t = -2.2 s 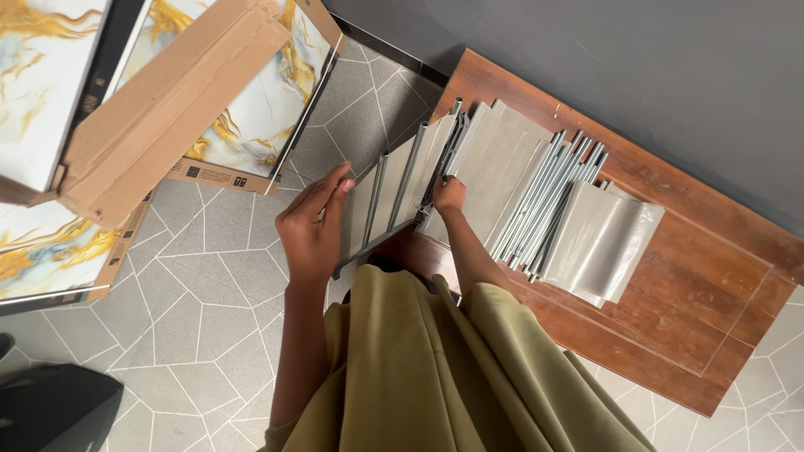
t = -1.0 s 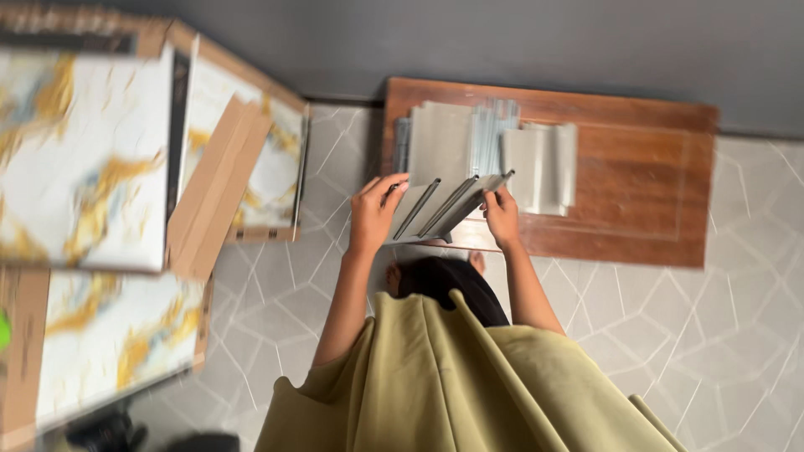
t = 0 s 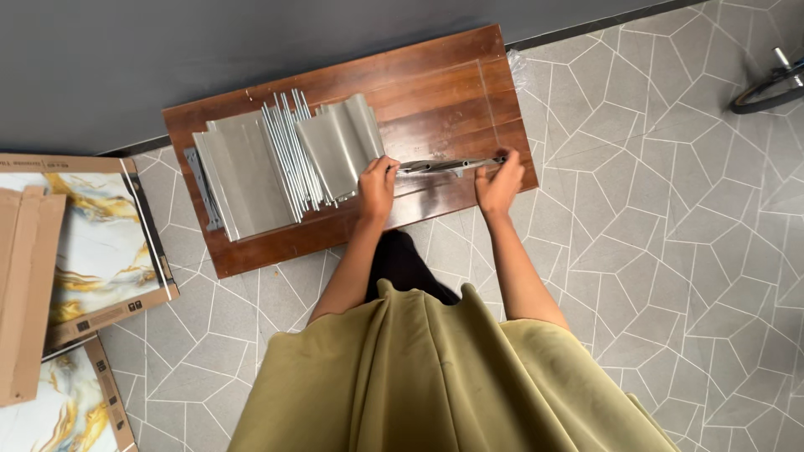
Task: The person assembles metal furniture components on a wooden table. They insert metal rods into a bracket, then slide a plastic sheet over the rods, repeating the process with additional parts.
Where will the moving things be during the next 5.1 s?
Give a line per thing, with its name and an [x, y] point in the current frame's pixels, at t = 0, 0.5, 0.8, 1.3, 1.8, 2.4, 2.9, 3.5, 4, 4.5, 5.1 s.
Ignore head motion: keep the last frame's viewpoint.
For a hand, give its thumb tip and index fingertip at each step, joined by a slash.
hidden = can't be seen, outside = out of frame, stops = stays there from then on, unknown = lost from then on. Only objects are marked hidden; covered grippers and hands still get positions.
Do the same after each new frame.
grey fabric shelf sheet: [440, 164] [445, 134] [438, 140] [456, 128] [515, 98] [471, 110] [459, 111] [455, 112] [508, 78] [448, 75] [428, 42]
dark grey plastic bracket: [427, 175] [425, 170] [424, 167] [422, 162] [427, 160] [432, 158] [433, 158] [428, 152] [434, 148] [423, 163] [423, 163]
silver metal rod: [492, 161] [496, 141] [491, 143] [508, 113] [486, 125] [463, 138] [462, 140] [463, 139] [463, 138] [429, 98] [429, 98]
silver metal rod: [455, 166] hidden hidden hidden hidden [446, 146] [445, 146] [444, 144] [443, 142] [403, 98] [403, 98]
silver metal rod: [422, 167] hidden hidden hidden hidden [420, 157] [420, 158] [418, 154] [416, 150] [388, 112] [388, 112]
left hand: [396, 167]/[395, 164] [415, 156]/[415, 152] [415, 170]/[414, 159] [419, 161]/[417, 155] [428, 165]/[430, 157] [410, 156]/[409, 151] [407, 151]/[404, 156] [400, 156]/[395, 150] [418, 134]/[417, 127] [402, 138]/[402, 140] [392, 138]/[393, 152]
right hand: [483, 170]/[500, 152] [446, 151]/[443, 147] [450, 152]/[441, 148] [463, 133]/[456, 130] [533, 118]/[552, 76] [482, 120]/[485, 119] [483, 125]/[483, 122] [483, 127]/[485, 127] [480, 126]/[481, 122] [486, 111]/[484, 108] [463, 110]/[461, 105]

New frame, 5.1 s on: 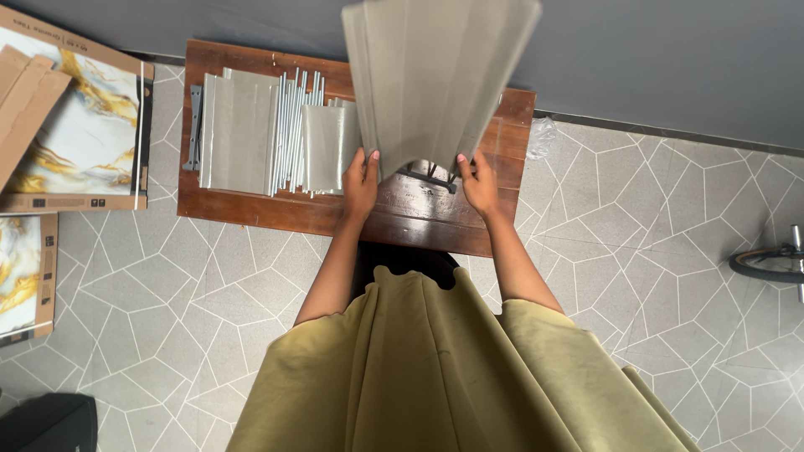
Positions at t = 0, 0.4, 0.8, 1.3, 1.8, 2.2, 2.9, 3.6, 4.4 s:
grey fabric shelf sheet: [430, 82] [372, 111] [275, 128] [209, 134] [227, 140] [227, 138] [232, 145] stops
dark grey plastic bracket: [427, 178] [427, 178] [427, 178] [427, 178] [427, 178] [427, 178] [427, 178] [427, 178] [403, 209]
silver metal rod: [452, 176] [452, 176] [452, 176] [452, 176] [452, 176] [452, 176] [452, 176] [452, 176] [442, 141]
silver metal rod: [431, 168] [431, 168] [431, 168] [431, 168] [431, 168] [431, 168] [431, 168] [431, 168] [424, 143]
silver metal rod: [410, 167] [410, 167] [410, 167] [410, 167] [410, 167] [410, 167] [410, 167] [410, 167] [405, 140]
silver metal rod: hidden hidden [380, 119] [380, 119] [380, 119] [380, 119] [380, 119] [380, 119] [385, 139]
left hand: [375, 154]/[372, 167] [338, 170]/[341, 173] [263, 180]/[254, 175] [201, 180]/[202, 168] [223, 188]/[223, 167] [239, 188]/[239, 178] [344, 174]/[346, 172] [423, 185]/[423, 187] [418, 209]/[402, 209]
right hand: [459, 157]/[462, 150] [429, 167]/[431, 158] [361, 176]/[361, 173] [282, 184]/[285, 178] [279, 188]/[284, 180] [277, 186]/[282, 181] [350, 170]/[346, 167] [451, 187]/[446, 187] [434, 215]/[433, 207]

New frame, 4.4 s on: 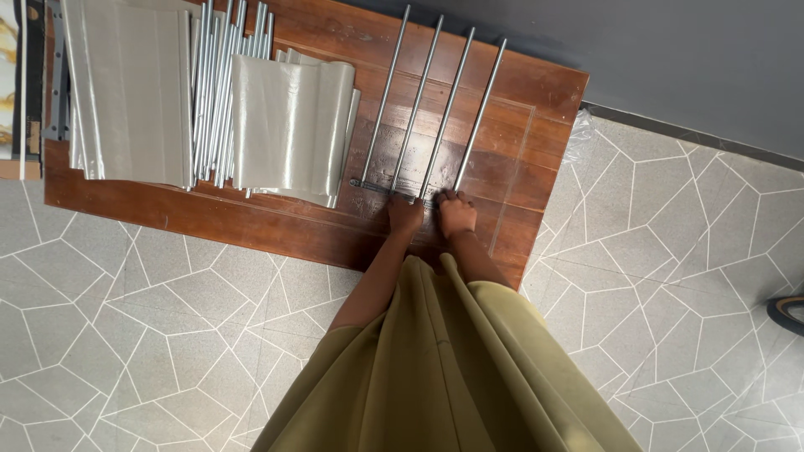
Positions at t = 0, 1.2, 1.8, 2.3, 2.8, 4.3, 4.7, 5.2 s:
dark grey plastic bracket: [400, 195] [318, 183] [264, 149] [291, 153] [281, 147] [312, 148] [361, 156] [345, 149]
silver metal rod: [480, 117] [527, 217] [519, 279] [528, 281] [536, 257] [562, 282] [577, 326] [583, 317]
silver metal rod: [447, 113] [517, 146] [541, 196] [571, 208] [542, 159] [586, 186] [622, 248] [608, 231]
silver metal rod: [417, 103] [475, 68] [540, 89] [590, 99] [511, 68] [575, 88] [649, 146] [612, 131]
silver metal rod: [384, 94] outside outside outside outside outside [700, 32] [634, 25]
left hand: [419, 197]/[398, 193] [310, 140]/[351, 171] [271, 122]/[314, 149] [296, 124]/[335, 163] [287, 119]/[326, 155] [316, 115]/[350, 159] [368, 126]/[385, 170] [350, 121]/[375, 165]
right hand: [439, 208]/[439, 197] [416, 274]/[410, 246] [357, 289]/[394, 268] [364, 289]/[395, 269] [329, 315]/[356, 290] [351, 300]/[369, 283] [370, 280]/[372, 287] [364, 278]/[372, 276]

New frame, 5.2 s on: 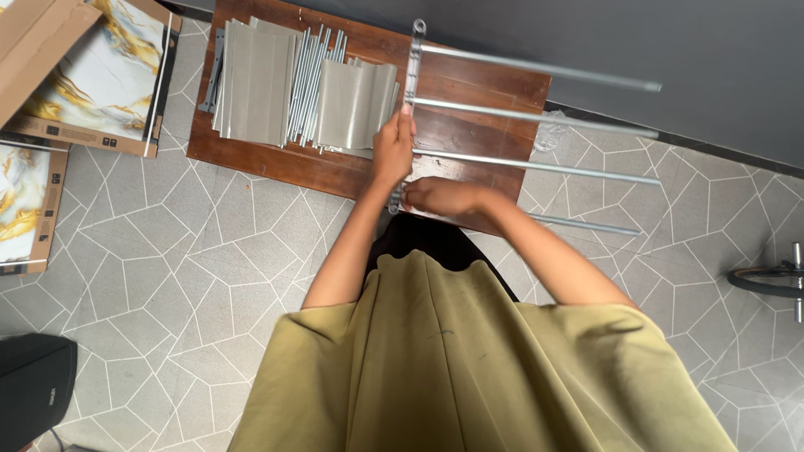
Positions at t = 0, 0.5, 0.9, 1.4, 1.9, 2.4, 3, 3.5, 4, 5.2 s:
dark grey plastic bracket: [407, 116] [399, 113] [416, 117] [387, 111] [308, 135] [214, 131] [205, 108] [223, 106] [216, 104] [190, 92]
silver metal rod: [528, 216] [511, 208] [505, 228] [437, 193] [376, 161] [322, 133] [341, 113] [343, 125] [336, 122] hidden
silver metal rod: [536, 166] [531, 160] [537, 181] [525, 151] [450, 96] [361, 108] [348, 110] [344, 113] [334, 114] [320, 145]
silver metal rod: [536, 118] [540, 111] [549, 133] [526, 99] [423, 52] [337, 56] [334, 56] [337, 69] [328, 70] [316, 90]
silver metal rod: [540, 68] [550, 57] [568, 81] [532, 44] [397, 4] outside outside [325, 22] [317, 25] [313, 29]
left hand: [406, 108]/[415, 135] [397, 104]/[404, 131] [415, 112]/[418, 137] [385, 106]/[398, 133] [299, 128]/[325, 146] [203, 125]/[237, 146] [193, 97]/[223, 125] [216, 98]/[239, 121] [209, 94]/[232, 119] [181, 80]/[205, 108]
right hand: [405, 198]/[408, 203] [401, 203]/[411, 196] [408, 194]/[409, 205] [417, 200]/[416, 215] [376, 153]/[384, 150] [338, 169]/[336, 167] [327, 170]/[330, 173] [328, 169]/[333, 172] [321, 165]/[325, 169] [217, 140]/[248, 140]

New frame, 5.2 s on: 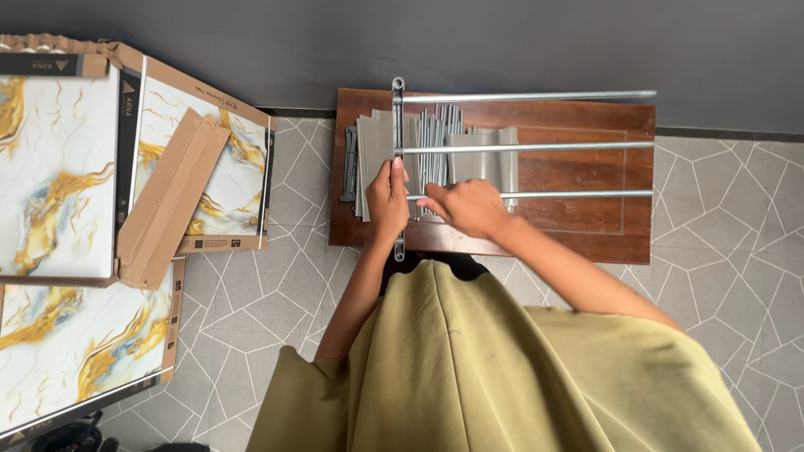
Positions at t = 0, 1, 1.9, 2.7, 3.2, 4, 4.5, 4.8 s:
dark grey plastic bracket: [398, 168] [405, 168] [400, 162] [390, 168] [385, 176] [385, 192] [393, 195] [398, 204]
silver metal rod: [530, 195] [528, 208] [529, 199] [475, 153] [458, 169] [437, 174] hidden hidden
silver metal rod: [528, 147] [529, 159] [529, 140] [532, 143] [525, 142] [495, 165] [517, 173] [514, 182]
silver metal rod: [528, 97] [539, 109] [530, 90] [531, 90] [519, 93] [491, 125] [517, 125] [517, 139]
left hand: [398, 159]/[406, 179] [404, 159]/[410, 182] [398, 157]/[407, 182] [386, 161]/[398, 189] [382, 168]/[396, 193] [382, 184]/[394, 206] [389, 187]/[399, 209] [397, 199]/[403, 210]
right hand: [423, 206]/[440, 201] [417, 200]/[438, 208] [413, 204]/[428, 200] [495, 154]/[498, 157] [447, 219]/[450, 213] [435, 213]/[436, 214] [420, 185]/[422, 170] [417, 193]/[422, 184]

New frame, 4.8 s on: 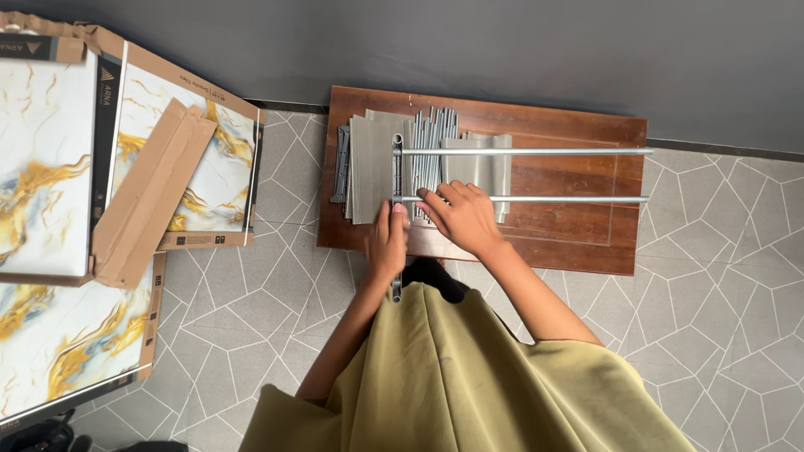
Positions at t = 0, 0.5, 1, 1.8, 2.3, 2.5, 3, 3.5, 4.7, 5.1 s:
dark grey plastic bracket: [397, 213] [386, 215] [392, 219] [387, 220] [385, 222] [381, 218] [375, 214] [380, 218] [368, 221] [374, 227]
silver metal rod: [521, 198] [523, 221] [518, 210] [515, 208] [511, 232] [514, 195] [499, 228] [467, 181] [426, 177] hidden
silver metal rod: [525, 152] [530, 174] [522, 161] [513, 158] [527, 185] [515, 142] [542, 143] [534, 150] [494, 177] [509, 182]
left hand: [397, 208]/[402, 219] [396, 160]/[399, 180] [402, 157]/[405, 180] [394, 159]/[398, 188] [405, 160]/[399, 187] [385, 146]/[389, 178] [377, 142]/[384, 176] [383, 149]/[387, 183] [376, 166]/[377, 194] [385, 168]/[389, 192]
right hand: [419, 205]/[425, 196] [409, 215]/[426, 209] [413, 207]/[433, 212] [411, 213]/[428, 210] [404, 209]/[424, 230] [401, 209]/[418, 205] [419, 192]/[430, 215] [476, 176]/[477, 176] [421, 216]/[420, 214] [411, 202]/[408, 192]

